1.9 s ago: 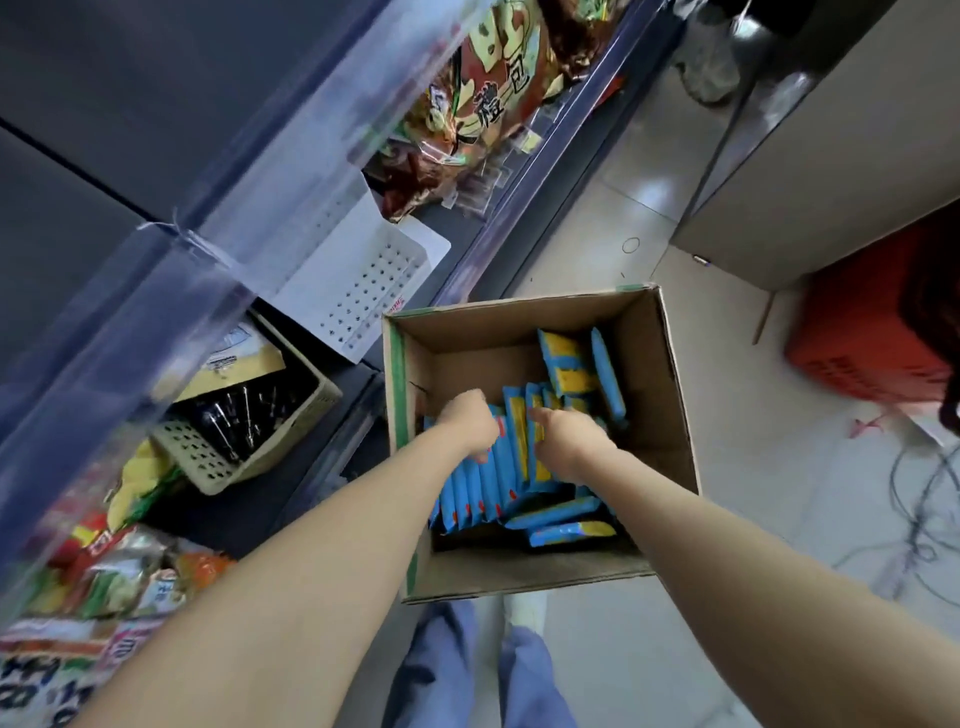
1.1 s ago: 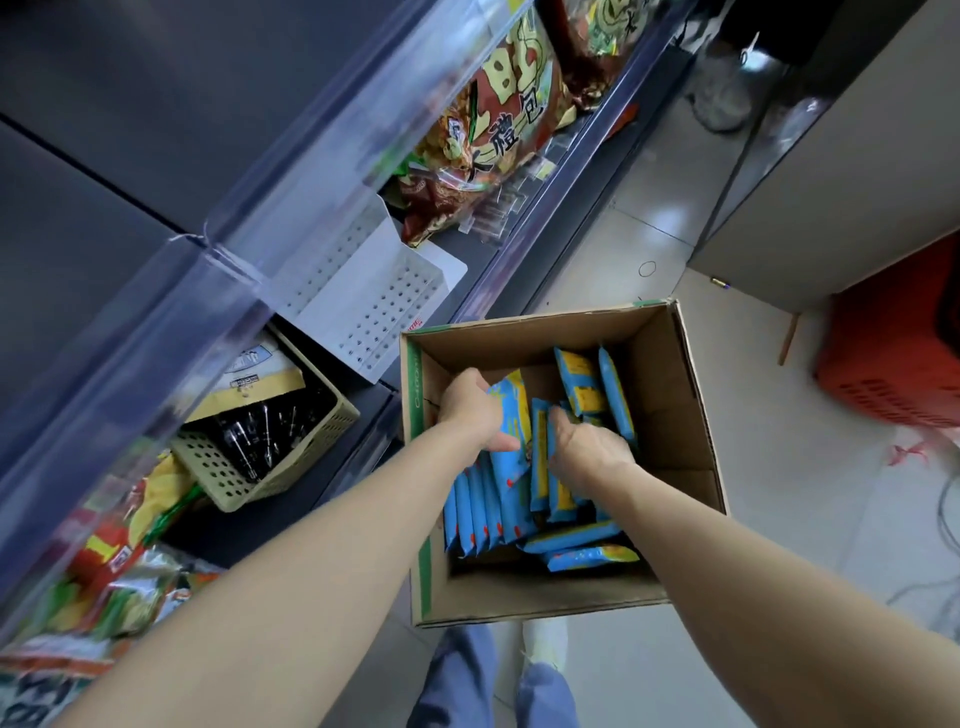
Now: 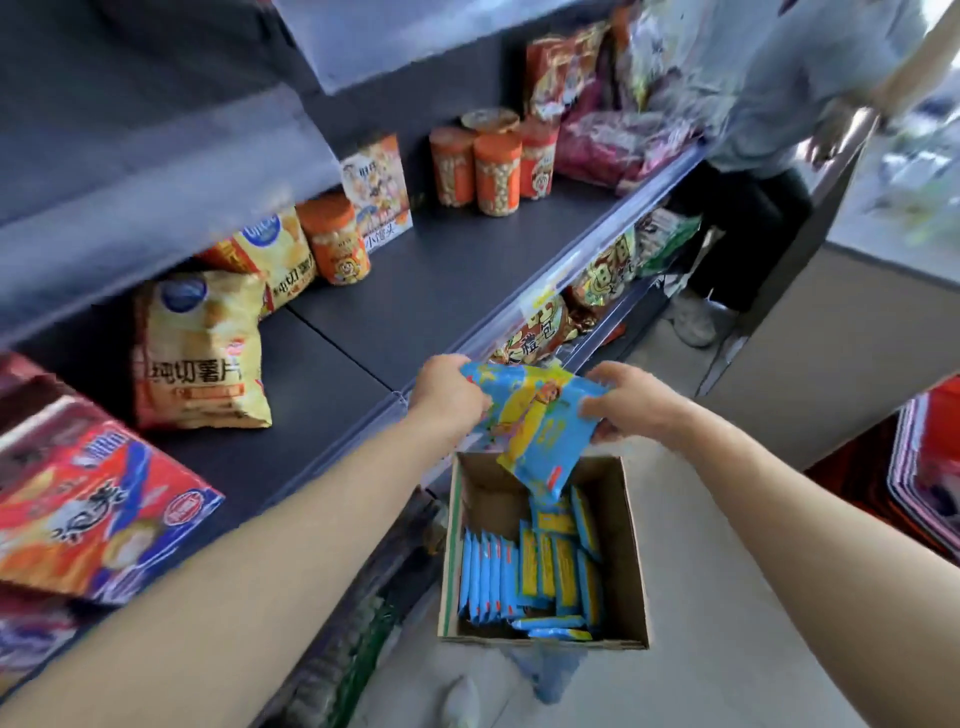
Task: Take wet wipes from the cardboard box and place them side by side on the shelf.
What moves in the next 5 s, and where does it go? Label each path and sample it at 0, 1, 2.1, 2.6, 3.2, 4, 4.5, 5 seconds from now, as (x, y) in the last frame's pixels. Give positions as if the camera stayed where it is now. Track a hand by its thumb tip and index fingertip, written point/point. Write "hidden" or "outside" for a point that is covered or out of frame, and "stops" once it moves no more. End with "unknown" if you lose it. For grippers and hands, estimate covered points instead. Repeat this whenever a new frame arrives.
blue and yellow wet wipes pack: (502, 398) hidden outside outside stops
blue and yellow wet wipes pack: (555, 435) outside outside outside stops
blue and yellow wet wipes pack: (583, 521) (583, 521) (583, 521) (583, 521) (583, 521) (583, 521) (583, 521) (587, 499)

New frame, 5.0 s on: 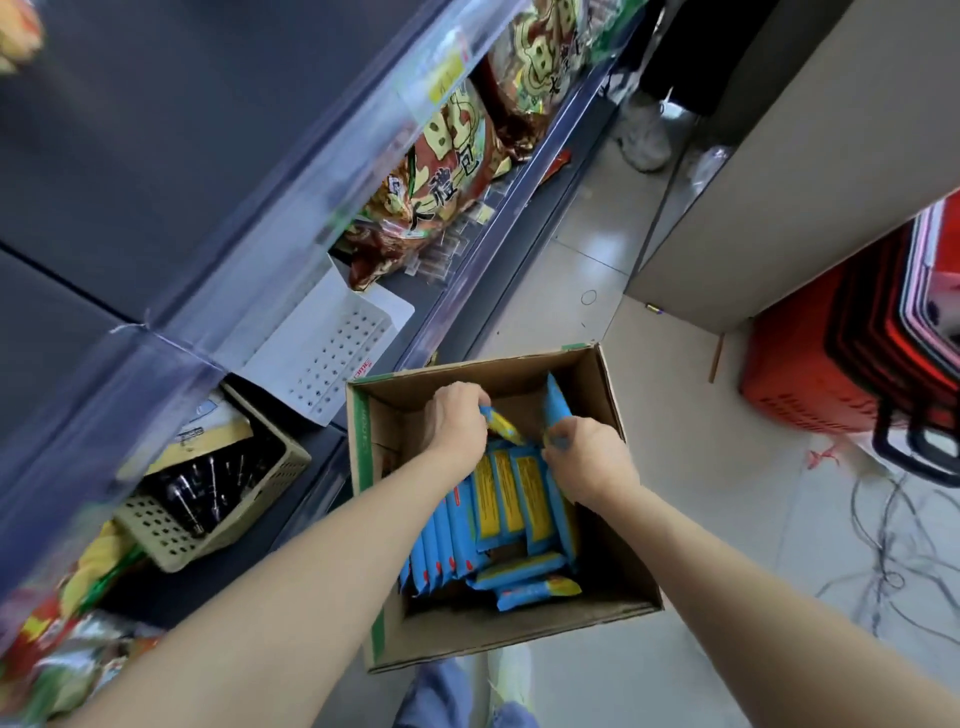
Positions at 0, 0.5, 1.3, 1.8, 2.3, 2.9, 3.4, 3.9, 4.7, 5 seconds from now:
blue and yellow wet wipes pack: (499, 425) (434, 371) hidden hidden hidden hidden hidden hidden hidden hidden
blue and yellow wet wipes pack: (557, 411) (618, 351) hidden hidden hidden hidden hidden hidden hidden hidden
left hand: (478, 408)/(486, 394) (407, 310)/(376, 307) unknown
right hand: (553, 444)/(553, 435) (611, 326)/(657, 323) unknown

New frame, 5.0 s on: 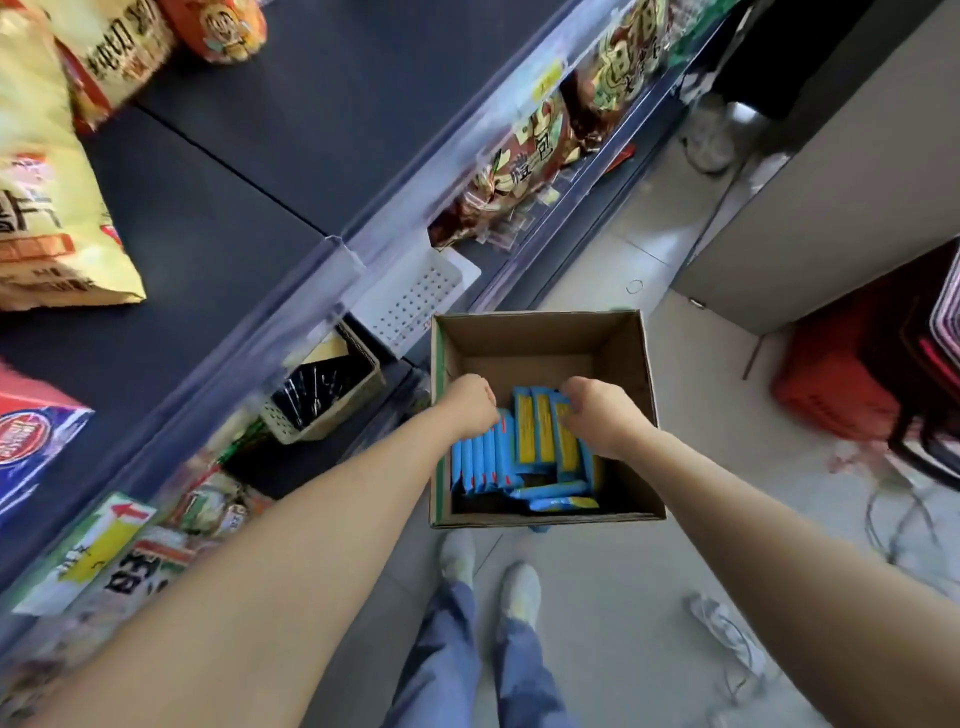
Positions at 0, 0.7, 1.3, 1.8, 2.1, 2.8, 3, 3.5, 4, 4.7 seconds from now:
blue and yellow wet wipes pack: (506, 450) (506, 450) (506, 399) (524, 297) hidden hidden hidden hidden hidden hidden
blue and yellow wet wipes pack: (545, 429) (545, 429) (566, 395) (626, 244) hidden hidden hidden hidden hidden hidden
left hand: (486, 416)/(490, 426) (505, 424)/(497, 424) (479, 377)/(495, 381) (487, 239)/(474, 234) unknown
right hand: (566, 412)/(560, 384) (542, 404)/(542, 391) (579, 372)/(566, 356) (657, 218)/(660, 222) unknown

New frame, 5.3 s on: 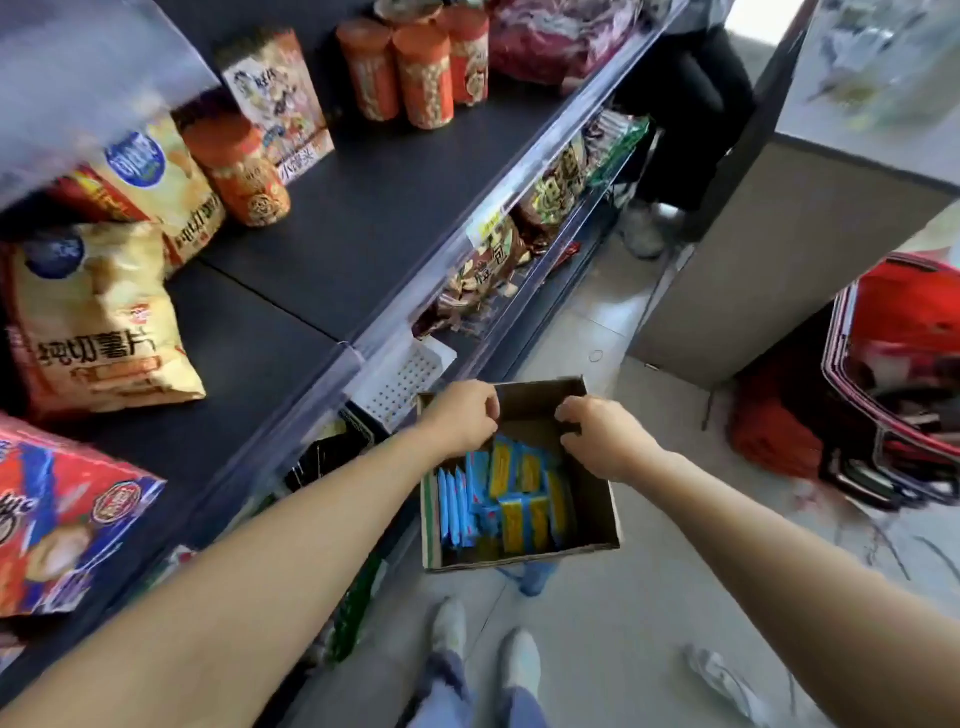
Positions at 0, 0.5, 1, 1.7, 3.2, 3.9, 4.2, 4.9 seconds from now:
blue and yellow wet wipes pack: (475, 480) (475, 480) (480, 471) (446, 313) hidden hidden hidden hidden
blue and yellow wet wipes pack: (513, 525) (513, 525) (516, 512) (545, 321) hidden outside outside outside
left hand: (494, 421)/(498, 419) (469, 470)/(466, 455) (473, 464)/(478, 456) (427, 299)/(439, 282) unknown
right hand: (566, 431)/(555, 408) (531, 489)/(530, 472) (516, 464)/(532, 488) (583, 298)/(541, 227) unknown

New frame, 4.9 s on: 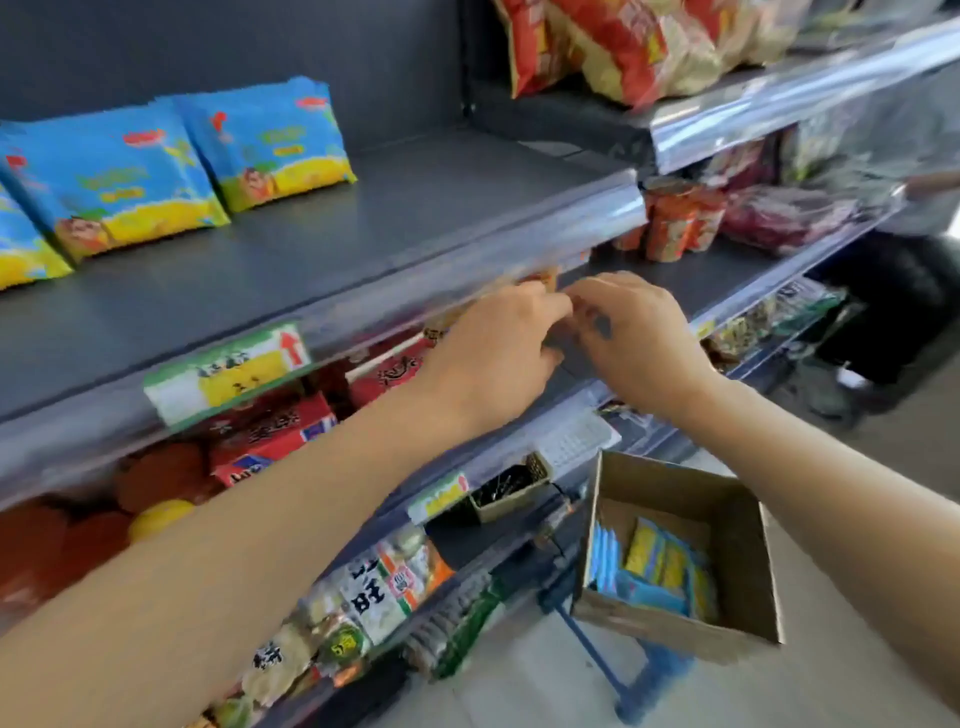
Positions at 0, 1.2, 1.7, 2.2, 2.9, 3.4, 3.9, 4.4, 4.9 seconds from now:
blue and yellow wet wipes pack: (612, 561) (612, 561) (631, 531) (682, 358) outside outside outside outside outside
blue and yellow wet wipes pack: (701, 591) (701, 591) (705, 546) (745, 369) (189, 62) outside outside outside outside
left hand: (553, 346)/(563, 329) (603, 529)/(596, 526) (621, 512)/(619, 507) (653, 347)/(668, 344) outside outside outside outside outside
right hand: (578, 315)/(568, 315) (689, 592)/(682, 587) (710, 536)/(706, 526) (749, 358)/(755, 343) (198, 72)/outside outside outside outside outside

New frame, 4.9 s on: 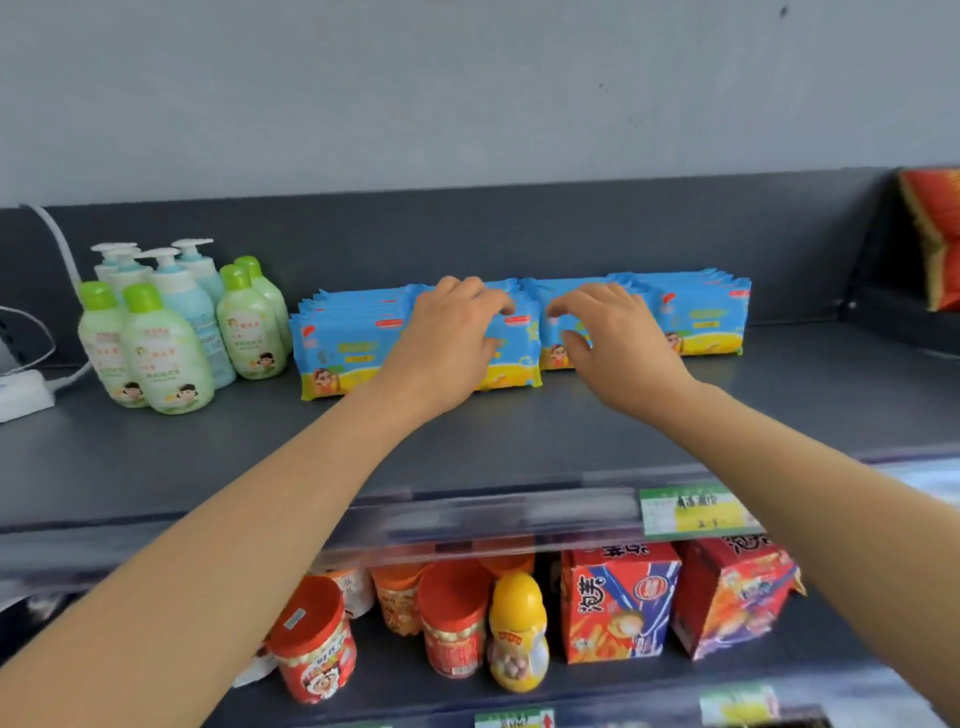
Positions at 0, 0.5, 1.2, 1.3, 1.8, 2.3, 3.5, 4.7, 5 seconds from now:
blue and yellow wet wipes pack: outside outside outside outside outside outside (908, 300) (622, 332) (630, 329)
blue and yellow wet wipes pack: outside outside outside outside outside outside outside (706, 321) (753, 320)
left hand: (493, 330)/(511, 301) outside outside outside outside outside (835, 298)/(842, 262) (601, 323)/(619, 281) (705, 306)/(714, 277)
right hand: (573, 326)/(549, 304) outside outside outside outside outside outside (730, 300)/(716, 262) (806, 296)/(780, 269)

